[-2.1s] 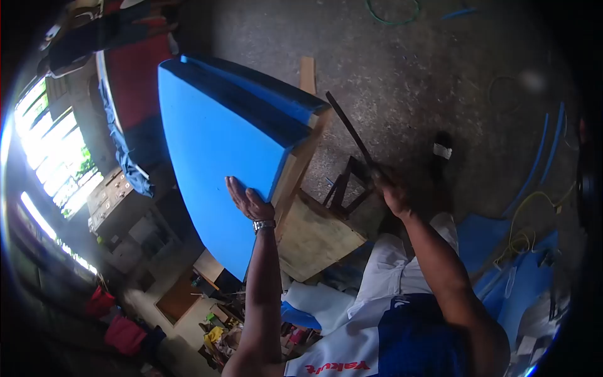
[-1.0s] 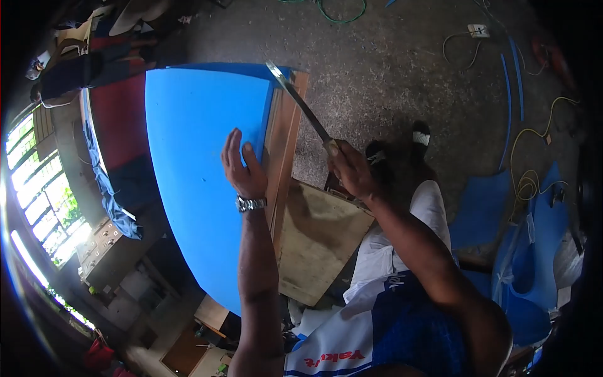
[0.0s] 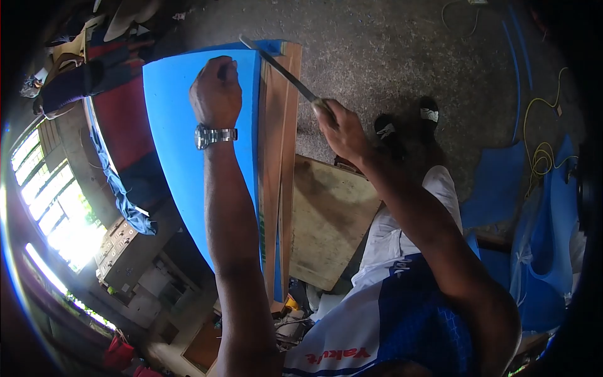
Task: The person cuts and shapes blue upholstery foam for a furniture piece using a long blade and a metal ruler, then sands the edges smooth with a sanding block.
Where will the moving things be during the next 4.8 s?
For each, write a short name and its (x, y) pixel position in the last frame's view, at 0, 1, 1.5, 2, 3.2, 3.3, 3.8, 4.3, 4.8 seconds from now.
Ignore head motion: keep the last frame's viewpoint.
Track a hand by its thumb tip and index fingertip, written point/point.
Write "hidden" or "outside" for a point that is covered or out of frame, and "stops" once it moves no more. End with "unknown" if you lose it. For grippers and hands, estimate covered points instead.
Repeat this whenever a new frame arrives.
long-bladed knife: (293, 80) (290, 82) (264, 63) (263, 79) (290, 138) (291, 138) (274, 132) (278, 151) (263, 147)
left hand: (232, 64)/(228, 60) (254, 51)/(248, 47) (252, 46)/(248, 47) (251, 48)/(247, 50) (245, 51)/(233, 55) (247, 76)/(234, 80) (249, 99)/(239, 100) (244, 99)/(236, 98) (246, 97)/(239, 95)
right hand: (316, 106)/(316, 108) (317, 106)/(320, 111) (281, 80)/(289, 84) (285, 95)/(291, 98) (324, 159)/(326, 162) (322, 159)/(325, 162) (301, 149)/(302, 143) (311, 174)/(307, 159) (281, 158)/(275, 143)

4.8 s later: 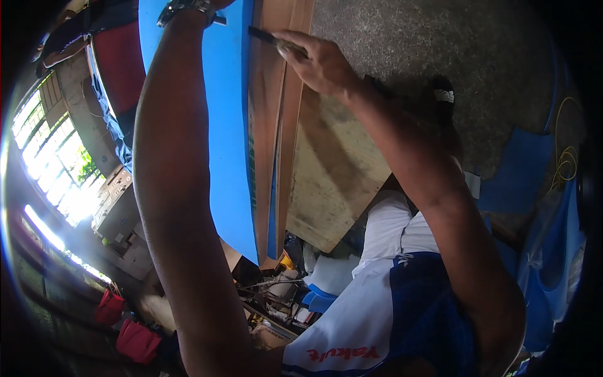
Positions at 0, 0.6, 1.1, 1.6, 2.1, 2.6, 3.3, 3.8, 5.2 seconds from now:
long-bladed knife: (258, 34) (257, 56) (278, 92) (257, 86) (250, 95) (259, 117) (285, 138) (251, 117) (253, 128)
left hand: outside outside (250, 39)/(215, 41) (232, 43)/(223, 47) (230, 40)/(224, 41) (229, 40)/(225, 38) (192, 120)/(187, 115) (225, 142)/(212, 133) (225, 142)/(214, 131)
right hand: (281, 49)/(276, 33) (277, 73)/(273, 56) (315, 118)/(308, 100) (280, 102)/(275, 86) (269, 111)/(268, 96) (282, 133)/(278, 117) (316, 162)/(318, 156) (268, 135)/(280, 133) (279, 152)/(286, 148)

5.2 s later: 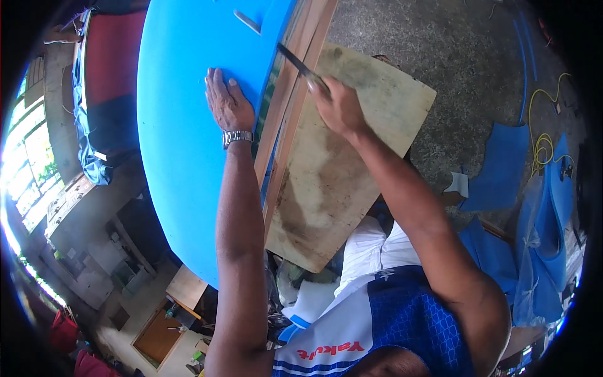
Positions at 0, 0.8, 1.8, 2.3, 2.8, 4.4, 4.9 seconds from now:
long-bladed knife: (285, 52) (289, 75) (290, 93) (287, 100) (272, 83) hidden (288, 148)
left hand: (233, 80)/(219, 69) (233, 80)/(220, 70) (268, 17)/(261, 19) (270, 12)/(265, 13) (275, 37)/(252, 39) unknown
right hand: (312, 83)/(316, 86) (319, 108)/(326, 112) (319, 125)/(315, 108) (319, 125)/(311, 107) (289, 101)/(283, 83) unknown

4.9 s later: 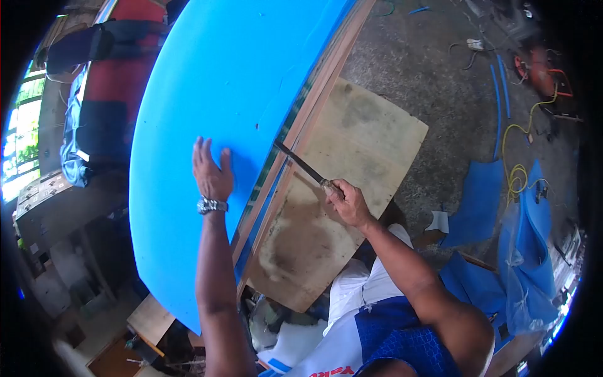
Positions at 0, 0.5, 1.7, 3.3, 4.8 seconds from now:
long-bladed knife: (301, 164) (283, 141) (283, 180) hidden (249, 201)
left hand: (222, 150)/(209, 140) (275, 106)/(261, 102) (277, 105)/(273, 102) unknown
right hand: (328, 190)/(329, 187) (304, 162)/(303, 148) (307, 201)/(303, 186) unknown

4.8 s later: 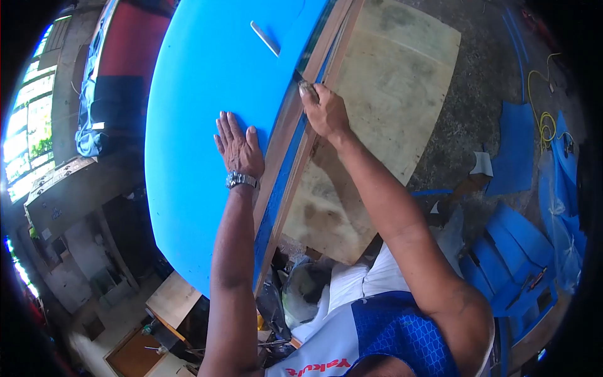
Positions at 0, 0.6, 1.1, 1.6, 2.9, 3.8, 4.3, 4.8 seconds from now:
long-bladed knife: (295, 74) (294, 92) (298, 109) (288, 108) (274, 141) (278, 174) (269, 184) (256, 176)
right hand: (303, 88)/(308, 96) (313, 121)/(318, 128) (322, 137)/(326, 142) (313, 135)/(319, 139) (296, 161)/(302, 162) (301, 202)/(309, 204) (291, 204)/(298, 203) (269, 187)/(278, 185)

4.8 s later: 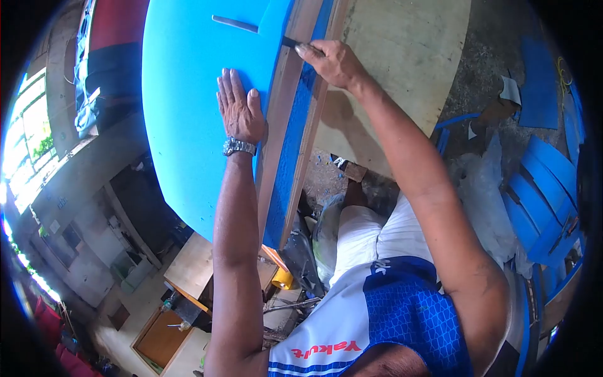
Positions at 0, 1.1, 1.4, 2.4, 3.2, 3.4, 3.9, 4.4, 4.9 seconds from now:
long-bladed knife: (282, 41) (276, 79) (285, 106) (264, 118) (260, 138) (274, 162) (261, 161) (255, 169) (253, 181)
left hand: (253, 89)/(231, 70) (244, 123)/(225, 103) (246, 127)/(225, 109) (247, 151)/(224, 131) (241, 171)/(227, 147) (241, 172)/(226, 148) unknown
right hand: (301, 49)/(311, 56) (301, 98)/(312, 101) (313, 128)/(322, 130) (286, 137)/(296, 136) (272, 149)/(282, 148) (297, 182)/(302, 177) (281, 180)/(288, 176) (270, 183)/(277, 178) (267, 196)/(275, 191)

